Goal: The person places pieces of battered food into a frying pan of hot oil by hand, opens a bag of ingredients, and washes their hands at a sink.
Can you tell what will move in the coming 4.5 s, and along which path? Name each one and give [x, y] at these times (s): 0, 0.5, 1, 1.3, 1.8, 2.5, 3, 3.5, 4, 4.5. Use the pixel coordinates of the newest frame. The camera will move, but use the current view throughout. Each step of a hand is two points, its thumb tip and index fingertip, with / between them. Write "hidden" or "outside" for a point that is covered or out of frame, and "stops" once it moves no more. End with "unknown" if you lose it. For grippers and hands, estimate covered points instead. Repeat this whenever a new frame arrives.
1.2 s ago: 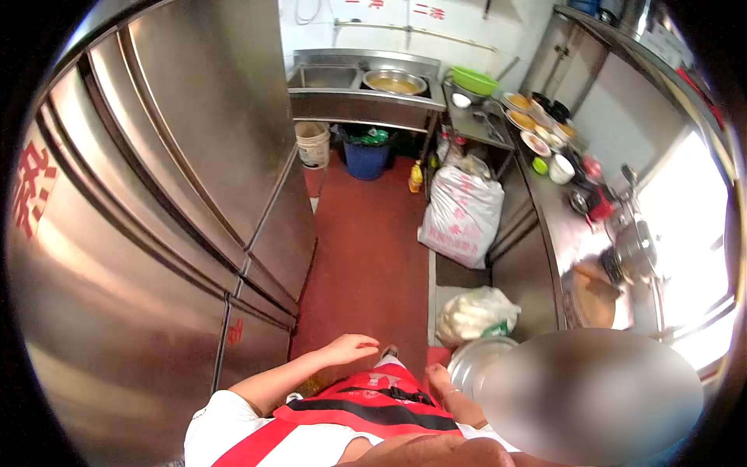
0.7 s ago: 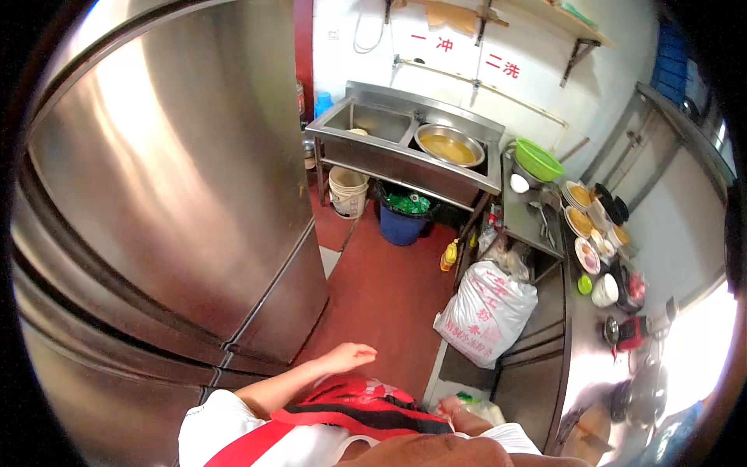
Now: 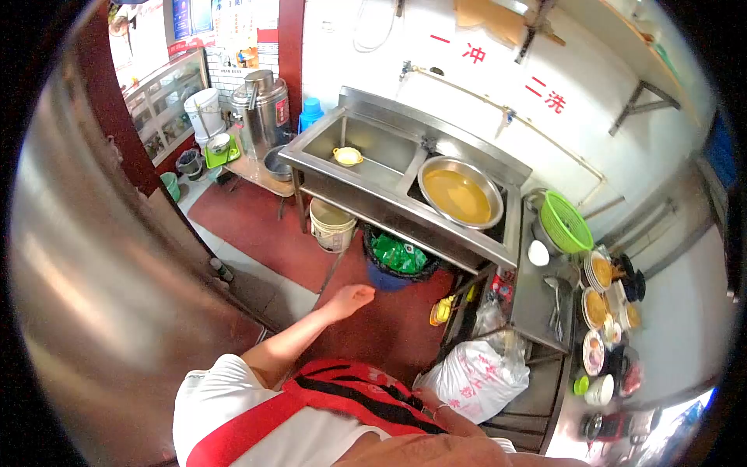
left hand: [372, 296]/[373, 291] [357, 162]/[358, 162] [357, 184]/[360, 183] [339, 157]/[351, 153] [345, 154]/[351, 157] [342, 120]/[346, 121] [335, 40]/[327, 32] [335, 43]/[330, 33] [383, 152]/[385, 155] [425, 274]/[430, 279]
right hand: [410, 392]/[411, 393] [403, 240]/[398, 241] [398, 178]/[389, 172] [380, 151]/[375, 148] [375, 157]/[369, 150] [393, 172]/[393, 173] [393, 164]/[394, 167] [401, 180]/[401, 186] [391, 271]/[395, 274] [364, 368]/[363, 371]

